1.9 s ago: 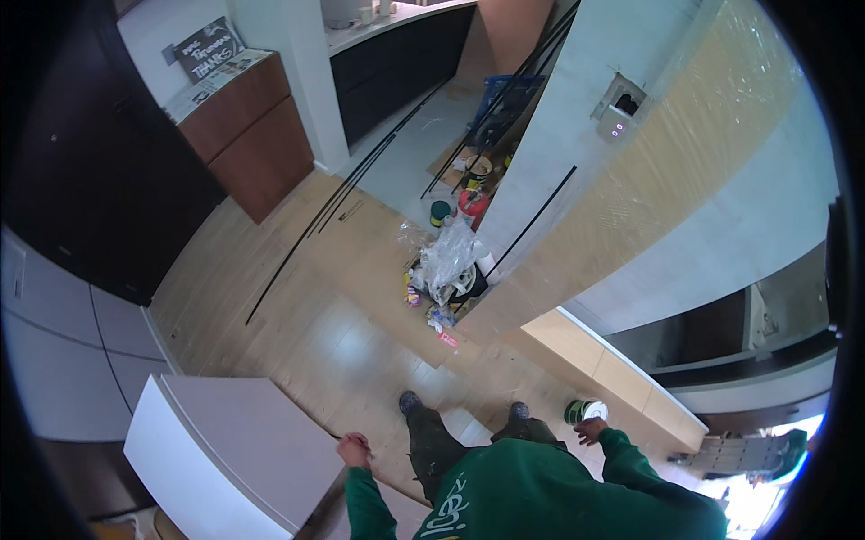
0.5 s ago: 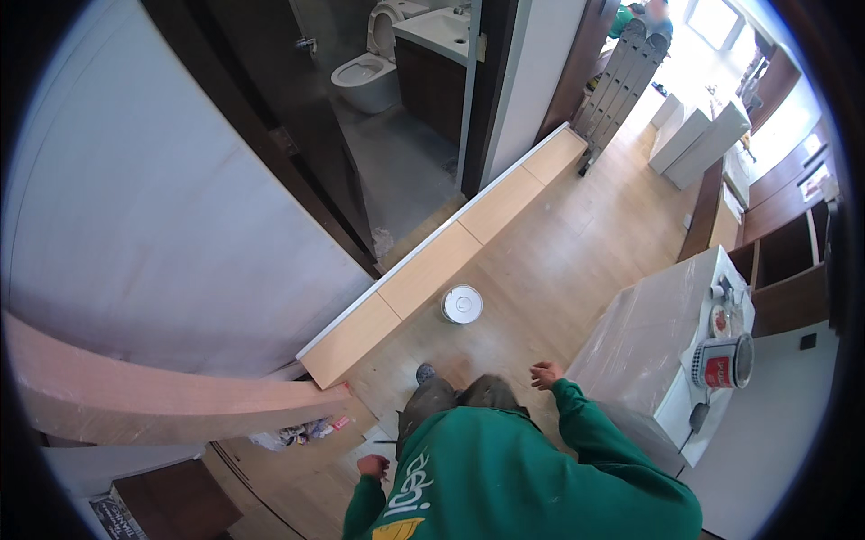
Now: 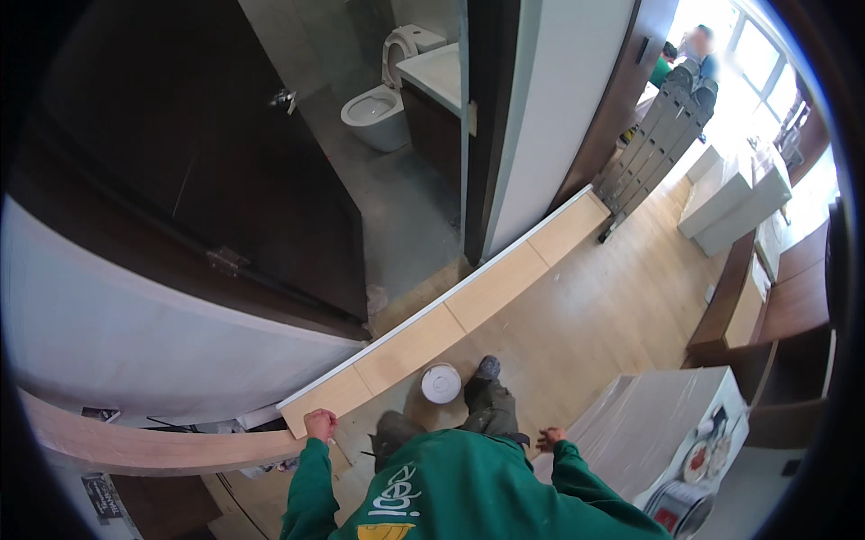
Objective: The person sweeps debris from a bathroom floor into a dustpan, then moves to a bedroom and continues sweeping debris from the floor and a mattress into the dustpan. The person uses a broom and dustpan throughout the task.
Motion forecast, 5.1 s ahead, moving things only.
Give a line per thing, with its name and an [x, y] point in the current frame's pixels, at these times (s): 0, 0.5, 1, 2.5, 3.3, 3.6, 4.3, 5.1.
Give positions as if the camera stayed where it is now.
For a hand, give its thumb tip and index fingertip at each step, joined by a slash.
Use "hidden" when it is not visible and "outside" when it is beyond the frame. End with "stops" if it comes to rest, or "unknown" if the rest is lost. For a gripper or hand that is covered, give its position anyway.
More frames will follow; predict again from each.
red-handled broom: hidden hidden hidden [284, 84] [281, 151] [285, 150] [304, 109] [311, 95]
left hand: [327, 417]/[334, 421] [366, 423]/[363, 428] [320, 182]/[318, 183] [303, 89]/[314, 91] [260, 162]/[252, 162] [273, 161]/[267, 167] [295, 105]/[290, 115] [281, 146]/[279, 148]
right hand: [538, 432]/[539, 433] [529, 240]/[522, 238] [437, 154]/[433, 151] [379, 97]/[381, 103] [375, 87]/[378, 91] [345, 101]/[348, 106] [313, 119]/[316, 122] [336, 97]/[340, 101]

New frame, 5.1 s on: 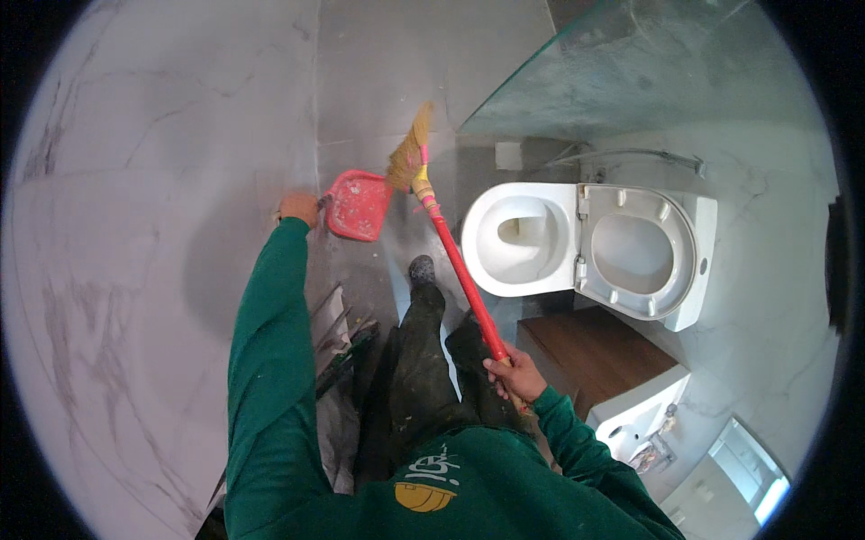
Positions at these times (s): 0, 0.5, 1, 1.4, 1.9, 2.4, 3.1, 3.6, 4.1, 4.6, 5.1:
red-handled broom: [445, 235] [421, 313] [452, 315] [450, 274] [454, 280] [470, 325] [511, 353] [514, 362] [513, 350] [512, 346] [454, 339]
red dustpan with black handle: [357, 205] [363, 171] [386, 177] [365, 200] [362, 217] [390, 204] [402, 201] stops
thin metal strip: hidden hidden hidden hidden [417, 287] [417, 287] [417, 287] [408, 278] [361, 317] [311, 349] [306, 348]
left hand: [312, 213]/[306, 207] [290, 256]/[277, 265] [298, 299]/[300, 308] [277, 322]/[276, 329] [289, 335]/[289, 342] [355, 259]/[354, 269] [417, 297]/[412, 298] [438, 272]/[436, 269] [385, 291]/[379, 290] [300, 341]/[301, 343] [300, 342]/[299, 348]
right hand: [492, 362]/[492, 341] [470, 371]/[468, 370] [491, 359]/[493, 357] [457, 328]/[452, 336] [470, 346]/[463, 352] [513, 407]/[506, 409] [526, 443]/[530, 453] [526, 448]/[529, 456] [528, 437]/[531, 445] [530, 427]/[530, 438] [508, 417]/[514, 416]

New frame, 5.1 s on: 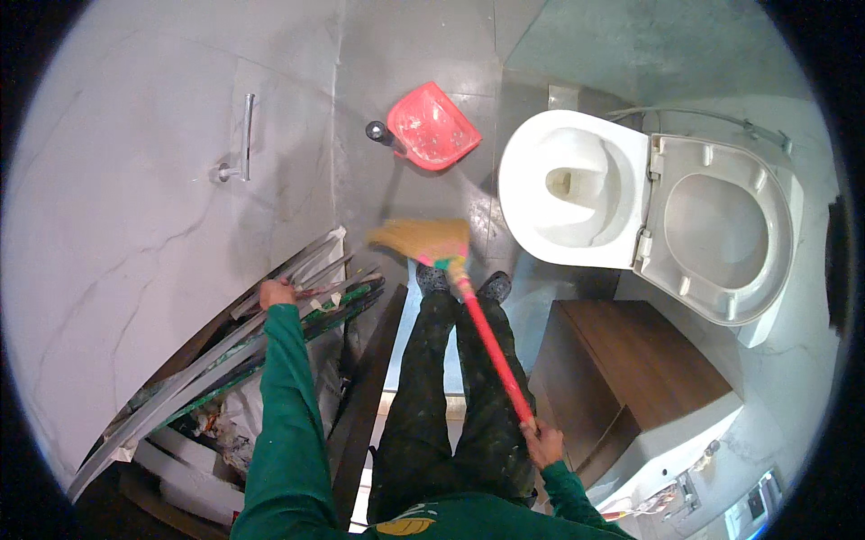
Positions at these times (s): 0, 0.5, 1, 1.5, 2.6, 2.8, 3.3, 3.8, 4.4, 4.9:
red-handled broom: [473, 306] [449, 275] [477, 284] [520, 313] [511, 376] [507, 367] [524, 439] [479, 536] outside outside
red dustpan with black handle: [430, 128] [430, 128] [430, 128] [426, 142] [414, 249] [416, 252] [437, 262] [464, 334] [478, 409] [472, 435]
left hand: [283, 286]/[280, 293] [288, 251]/[292, 253] [363, 114]/[383, 138] [387, 219]/[389, 227] [374, 295]/[372, 298] [378, 298]/[376, 302] [370, 328]/[363, 329] [426, 413]/[413, 412] [507, 504]/[503, 499] [539, 511]/[539, 509]
right hand: [524, 425]/[531, 424] [514, 357]/[522, 348] [515, 386]/[521, 377] [520, 415]/[520, 409] [491, 467]/[478, 468] [472, 435]/[462, 439] [506, 508]/[494, 511] outside outside outside

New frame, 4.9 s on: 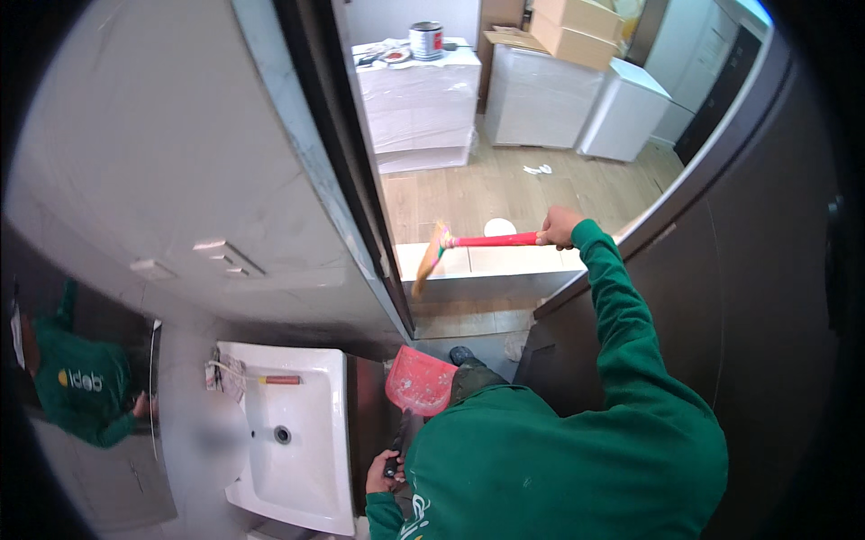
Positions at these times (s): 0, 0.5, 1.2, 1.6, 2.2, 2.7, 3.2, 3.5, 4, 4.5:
red-handled broom: [473, 242] [562, 219] [591, 201] [553, 184] [535, 174] [434, 148] [341, 113] [304, 112] [225, 153] [171, 191]
red dustpan with black handle: [420, 383] [469, 343] [506, 214] [458, 151] [349, 112] [320, 143] [268, 132] [234, 133] [175, 163] [135, 206]
left hand: [394, 453]/[397, 459] [400, 417]/[408, 422] [438, 286]/[453, 293] [419, 195]/[434, 203] [355, 143]/[358, 148] [321, 167]/[327, 170] [274, 150]/[280, 151] [247, 144]/[252, 144] [194, 166]/[198, 163] [148, 202]/[151, 200]
right hand: [538, 242]/[550, 244] [581, 291]/[578, 296] [589, 265]/[582, 270] [556, 221]/[553, 229] [553, 208]/[552, 216] [470, 162]/[475, 168] [388, 112]/[391, 116] [343, 104]/[346, 108] [251, 134]/[255, 135] [189, 174]/[193, 174]

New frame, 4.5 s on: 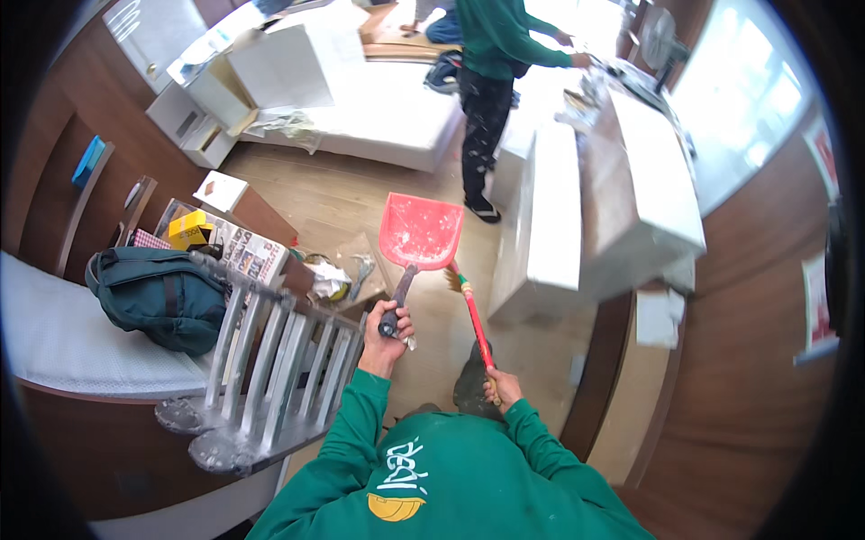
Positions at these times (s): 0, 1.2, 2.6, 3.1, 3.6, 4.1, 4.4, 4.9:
red-handled broom: [473, 310] [448, 170] [285, 145] [257, 130] [244, 158] [205, 174] [228, 164] [223, 164]
red dustpan with black handle: [420, 234] [349, 162] [231, 128] [201, 123] [182, 139] [188, 159] [189, 162] [182, 153]
left hand: [391, 300]/[399, 306] [330, 205]/[341, 206] [226, 143]/[234, 151] [196, 136]/[202, 136] [185, 138]/[189, 137] [186, 153]/[189, 149] [185, 152]/[189, 149] [179, 145]/[183, 145]
right hand: [489, 366]/[487, 374] [441, 199]/[442, 204] [282, 156]/[283, 160] [278, 125]/[280, 129] [268, 136]/[274, 136] [224, 165]/[231, 165] [242, 160]/[247, 160] [239, 151]/[245, 152]

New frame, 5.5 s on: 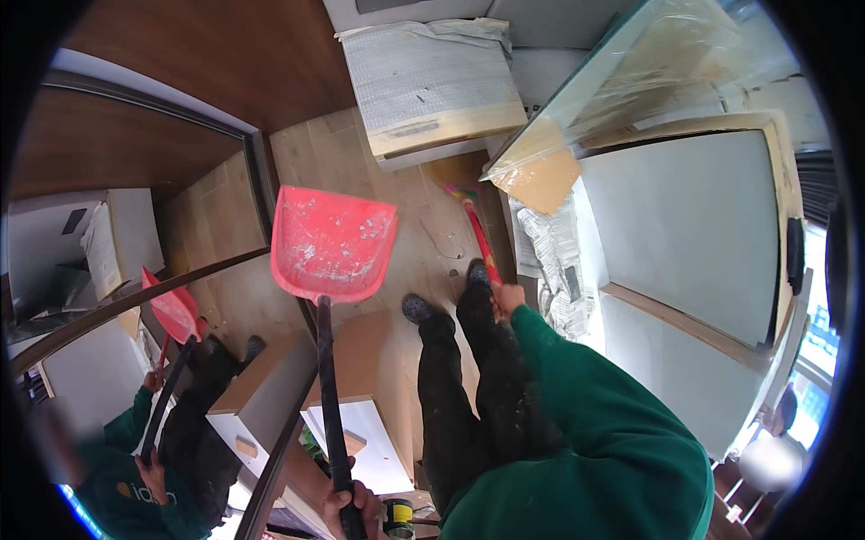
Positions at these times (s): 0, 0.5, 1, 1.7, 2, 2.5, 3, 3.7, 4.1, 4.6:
red-handled broom: [476, 227] [459, 294] [457, 322] [463, 325] [471, 327] [493, 328] [470, 314] [517, 379] [502, 372] [504, 409]
red dustpan with black handle: [333, 247] [317, 242] [341, 284] [378, 294] [374, 308] [389, 309] [434, 326] [536, 341] [501, 347] [496, 364]
left hand: [341, 489]/[351, 464] [312, 477]/[324, 450] [350, 514]/[354, 483] [362, 518]/[367, 485] [356, 516]/[363, 486] [359, 524]/[366, 491] outside/[387, 508] [398, 483]/[417, 469] [364, 388]/[370, 400] [450, 367]/[410, 361]
right hand: [493, 284]/[492, 295] [500, 375]/[499, 382] [495, 367]/[499, 369] [496, 380]/[498, 380] [516, 399]/[516, 401] [507, 388]/[508, 390] [483, 364]/[485, 367] [518, 436]/[515, 435] [475, 414]/[476, 405] [479, 422]/[473, 419]

